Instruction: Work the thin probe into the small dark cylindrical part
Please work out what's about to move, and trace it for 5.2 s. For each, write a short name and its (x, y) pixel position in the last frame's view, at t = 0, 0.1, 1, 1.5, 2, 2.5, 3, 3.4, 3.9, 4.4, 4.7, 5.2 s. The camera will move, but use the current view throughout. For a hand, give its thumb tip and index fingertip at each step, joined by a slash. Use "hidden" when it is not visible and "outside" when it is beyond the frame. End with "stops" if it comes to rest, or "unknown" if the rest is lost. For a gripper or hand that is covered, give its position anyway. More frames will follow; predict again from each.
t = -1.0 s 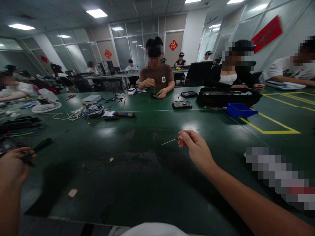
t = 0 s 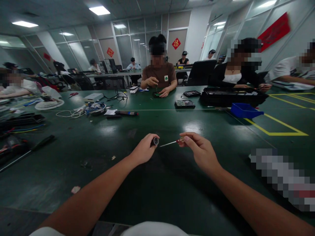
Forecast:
small dark cylindrical part: (155, 141) (153, 141) (158, 144) (158, 144) (161, 145) (161, 145) (160, 145) stops
left hand: (155, 145)/(159, 139) (154, 144)/(159, 138) (160, 148)/(163, 140) (160, 149)/(164, 141) (162, 150)/(166, 141) (163, 150)/(165, 141) (163, 150)/(165, 140) (161, 149)/(164, 140) stops
right hand: (183, 136)/(179, 136) (182, 137)/(178, 135) (179, 142)/(177, 143) (181, 140)/(176, 139) (185, 132)/(183, 136) (185, 133)/(183, 136) (181, 136)/(182, 142) (181, 139)/(177, 144) (183, 136)/(181, 137) (185, 132)/(183, 138) (185, 132)/(183, 136) (183, 134)/(180, 137)

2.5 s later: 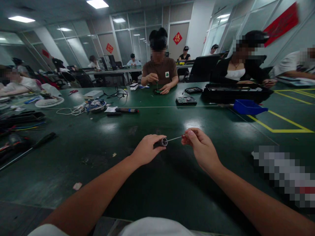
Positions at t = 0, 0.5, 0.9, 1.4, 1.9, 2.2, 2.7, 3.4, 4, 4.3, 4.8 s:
thin red-handled probe screwdriver: (181, 137) (180, 138) (179, 140) (180, 140) (181, 138) (181, 137) (179, 136) (179, 137) (184, 135) (187, 132) (187, 132)
left hand: (164, 147)/(167, 138) (164, 147)/(166, 138) (162, 146)/(165, 138) (163, 147)/(166, 138) (162, 146)/(166, 137) (163, 146)/(166, 137) (162, 145)/(166, 136) (162, 146)/(165, 137) (161, 144)/(163, 138) (161, 142)/(164, 135) (174, 150)/(172, 147)
right hand: (187, 130)/(185, 133) (182, 133)/(184, 139) (182, 136)/(179, 141) (185, 133)/(183, 134) (187, 129)/(185, 135) (187, 129)/(184, 133) (184, 131)/(182, 134) (184, 132)/(182, 134) (191, 131)/(188, 132) (196, 129)/(191, 130) (196, 129)/(192, 129)

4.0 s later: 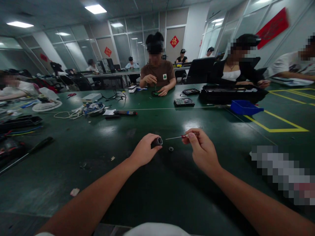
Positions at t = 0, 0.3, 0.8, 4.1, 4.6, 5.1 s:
left hand: (160, 147)/(162, 140) (160, 145)/(162, 137) (173, 152)/(171, 149) unknown
right hand: (189, 133)/(186, 134) (194, 131)/(189, 132) (194, 131)/(189, 131) (183, 135)/(180, 138) stops

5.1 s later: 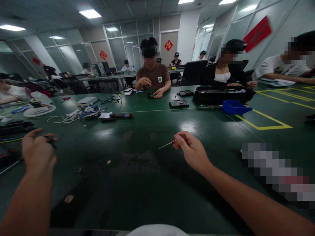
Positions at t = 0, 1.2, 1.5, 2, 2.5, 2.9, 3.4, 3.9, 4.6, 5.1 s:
right hand: (176, 136)/(173, 139) (176, 136)/(174, 135) (174, 139)/(174, 142) (171, 146)/(171, 146) (177, 138)/(173, 141) (176, 138)/(174, 137) (180, 132)/(179, 135) (177, 135)/(177, 136) (175, 138)/(172, 139) (175, 138)/(173, 136)

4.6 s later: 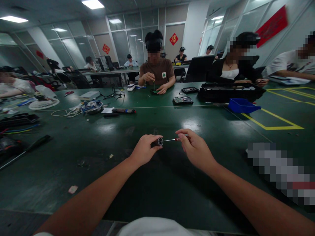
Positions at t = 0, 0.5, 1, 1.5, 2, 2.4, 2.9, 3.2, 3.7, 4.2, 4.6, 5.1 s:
thin red-handled probe screwdriver: (176, 140) (174, 137) (177, 136) (175, 138) (175, 138) (176, 137) (176, 138) (177, 138) (178, 138) (179, 137) (181, 133) (183, 131)
small dark cylindrical part: (157, 142) (157, 140) (159, 140) (158, 140) (157, 140) (158, 141) (158, 142) (158, 141) (158, 141) (154, 137) (155, 141) hidden
small round metal insert: hidden hidden hidden hidden hidden hidden hidden hidden hidden (168, 146) (168, 146) (176, 144)
left hand: (160, 147)/(163, 137) (159, 145)/(162, 136) (160, 145)/(163, 136) (160, 145)/(163, 136) (159, 145)/(162, 135) (160, 146)/(163, 136) (160, 147)/(163, 137) (160, 146)/(162, 137) (160, 147)/(163, 137) (157, 141)/(158, 133) (163, 144)/(160, 139) (177, 147)/(177, 143)
right hand: (179, 134)/(175, 135) (179, 134)/(176, 133) (184, 128)/(181, 132) (180, 132)/(178, 134) (180, 133)/(177, 134) (180, 133)/(178, 134) (181, 134)/(178, 135) (182, 132)/(180, 134) (183, 133)/(180, 135) (183, 132)/(181, 135) (186, 130)/(183, 131) (190, 129)/(186, 128)

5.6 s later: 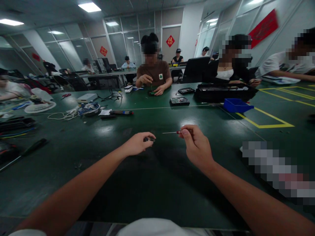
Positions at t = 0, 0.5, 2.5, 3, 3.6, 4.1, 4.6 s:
thin red-handled probe screwdriver: (177, 132) (175, 133) (173, 137) (173, 137) (172, 137) (170, 142) (172, 137)
small dark cylindrical part: hidden hidden hidden hidden (54, 145) (135, 133) (153, 141)
small round metal insert: (152, 139) (120, 139) hidden hidden hidden hidden hidden
left hand: (152, 142)/(154, 140) (123, 140)/(123, 138) unknown
right hand: (183, 130)/(180, 129) (182, 131)/(179, 130) (177, 133)/(174, 134) (176, 133)/(174, 134) (174, 134)/(172, 135) (172, 138)/(170, 138) (176, 134)/(174, 133)

